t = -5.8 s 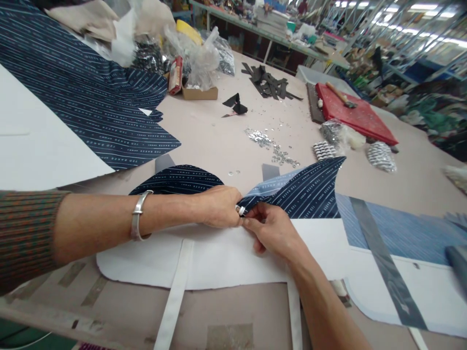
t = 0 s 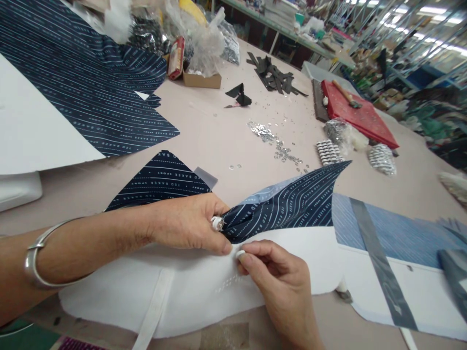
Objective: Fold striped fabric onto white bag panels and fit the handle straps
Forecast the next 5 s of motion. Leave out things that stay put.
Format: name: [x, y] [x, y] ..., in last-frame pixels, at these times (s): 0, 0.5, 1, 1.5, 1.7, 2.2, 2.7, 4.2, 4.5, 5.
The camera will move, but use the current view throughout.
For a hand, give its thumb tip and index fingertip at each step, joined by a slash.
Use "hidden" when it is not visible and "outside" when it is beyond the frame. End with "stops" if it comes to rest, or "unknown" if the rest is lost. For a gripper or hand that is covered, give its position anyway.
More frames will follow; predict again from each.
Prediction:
white and navy striped bag panel with handle: [219, 255] [226, 250] [239, 256] [256, 309] outside outside outside [223, 279] [154, 295] [185, 236]
stack of silver metal snaps: [217, 224] [220, 242] [223, 268] outside outside hidden hidden [207, 302] [138, 223] [156, 209]
left hand: [229, 254]/[226, 248] [238, 264]/[231, 260] [227, 254]/[229, 264] [220, 310]/[232, 316] outside/[221, 346] unknown
right hand: [242, 255]/[239, 257] [242, 258]/[239, 263] [263, 270]/[258, 269] [284, 319]/[256, 306] outside/[257, 348] outside outside [253, 303]/[232, 292] unknown

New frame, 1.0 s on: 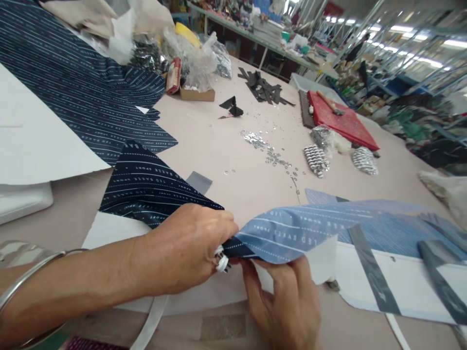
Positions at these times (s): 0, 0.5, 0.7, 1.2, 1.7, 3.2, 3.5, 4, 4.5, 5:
white and navy striped bag panel with handle: [233, 248] [248, 290] [245, 323] outside outside [220, 268] [166, 270] [185, 235] [182, 265] [197, 297]
stack of silver metal snaps: [220, 260] [226, 344] outside hidden hidden [207, 288] [152, 215] [163, 208] [169, 204] [200, 199]
left hand: [224, 247]/[225, 256] [218, 292]/[229, 298] [208, 325]/[219, 323] outside outside [194, 264]/[211, 274] [192, 212]/[185, 220] unknown
right hand: [255, 259]/[250, 257] [271, 295]/[249, 287] [271, 338]/[249, 319] outside outside [247, 287]/[228, 278] [287, 303]/[304, 279] [313, 301]/[314, 263] outside/[159, 315] outside

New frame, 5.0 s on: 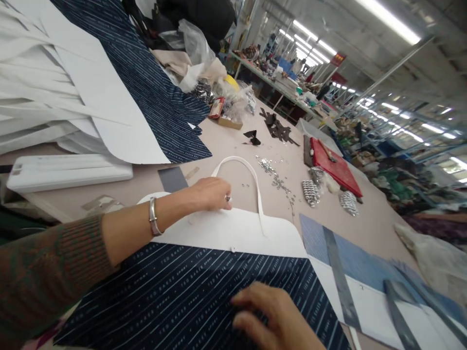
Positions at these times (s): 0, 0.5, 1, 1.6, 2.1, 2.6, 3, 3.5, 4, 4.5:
white and navy striped bag panel with handle: [215, 267] [209, 261] [210, 270] [210, 274] [212, 274] [208, 276] [204, 279] [207, 281] [205, 278] [205, 270]
stack of silver metal snaps: [228, 198] [223, 207] [226, 206] [229, 212] [234, 217] hidden hidden hidden hidden [234, 208]
single silver metal snap: [233, 250] [229, 252] [243, 261] [235, 266] [233, 267] [233, 267] [233, 265] [232, 264] [231, 262] [229, 261]
left hand: [230, 207]/[227, 198] [225, 217]/[223, 205] [228, 217]/[219, 211] [233, 226]/[218, 223] [235, 244]/[230, 243] [230, 247]/[235, 253] [232, 247]/[231, 251] unknown
right hand: [236, 307]/[236, 304] [234, 255]/[230, 255] [243, 263]/[240, 262] [237, 268]/[232, 267] [237, 269]/[231, 271] [236, 268]/[234, 271] [235, 268]/[236, 275] [234, 265]/[240, 275] [231, 259]/[236, 270] [242, 258]/[243, 265]

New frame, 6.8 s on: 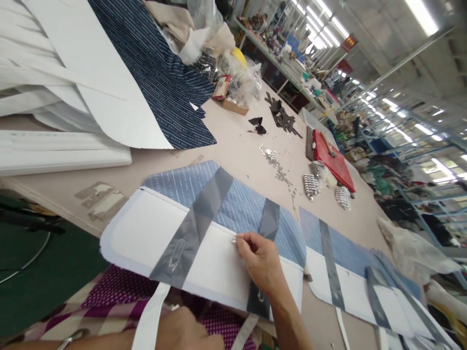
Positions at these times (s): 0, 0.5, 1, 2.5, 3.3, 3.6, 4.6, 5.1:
white and navy striped bag panel with handle: [212, 228] [217, 231] [220, 223] hidden [207, 220] [204, 217] [211, 218] [206, 219]
white stick-shaped hand tool: [306, 276] [306, 276] [306, 276] [303, 249] [265, 246] [264, 247] [259, 246] [258, 236]
right hand: [240, 239]/[234, 246] [240, 240]/[236, 248] [243, 240]/[240, 234] [306, 250]/[311, 243] [292, 228]/[287, 231] [288, 228]/[286, 233] [300, 233]/[290, 234] [268, 213]/[257, 221]

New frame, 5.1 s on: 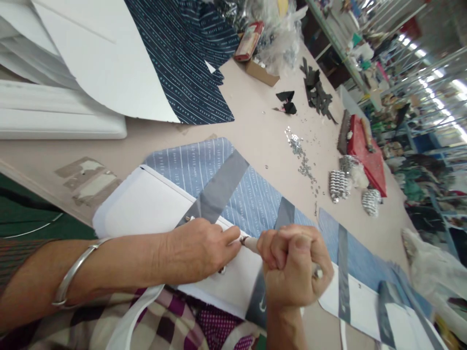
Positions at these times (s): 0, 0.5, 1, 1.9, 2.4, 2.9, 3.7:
white and navy striped bag panel with handle: [212, 220] [212, 214] [216, 218] [217, 211] [297, 254] [388, 301] [372, 274]
white stick-shaped hand tool: [277, 253] [243, 214] [285, 244] hidden hidden [382, 343] [233, 285]
stack of silver metal snaps: [221, 270] [222, 267] [223, 264] [222, 251] [193, 251] [223, 248] [204, 235]
left hand: [225, 253]/[229, 250] [223, 252]/[226, 257] [222, 247]/[226, 249] [230, 242]/[226, 249] [232, 259]/[224, 251] [242, 263]/[240, 262] [202, 252]/[220, 261]
right hand: [301, 232]/[283, 240] [223, 190]/[216, 206] [314, 211]/[294, 220] unknown

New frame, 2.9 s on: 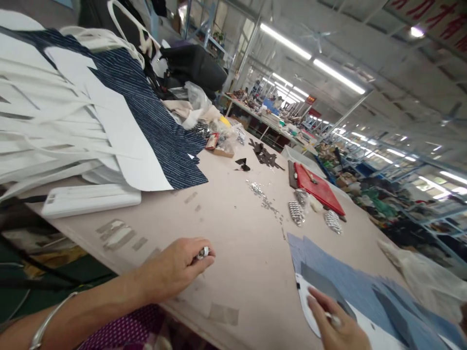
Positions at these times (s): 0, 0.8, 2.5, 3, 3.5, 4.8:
white and navy striped bag panel with handle: [358, 301] [338, 279] stops
white and navy striped bag panel with handle: [131, 126] [131, 126] [144, 133] [164, 143] hidden [202, 282]
white stick-shaped hand tool: [333, 319] [207, 265] hidden [293, 291] hidden hidden
stack of silver metal snaps: [202, 253] [190, 248] [121, 153] hidden hidden [219, 233]
left hand: [213, 257]/[214, 263] [190, 257]/[201, 264] [143, 153]/[131, 164] [157, 140]/[153, 147] unknown
right hand: [313, 296]/[310, 292] [196, 255]/[187, 242] [262, 259]/[261, 260] [288, 284]/[283, 281] [285, 279]/[287, 280] [226, 285]/[223, 287]

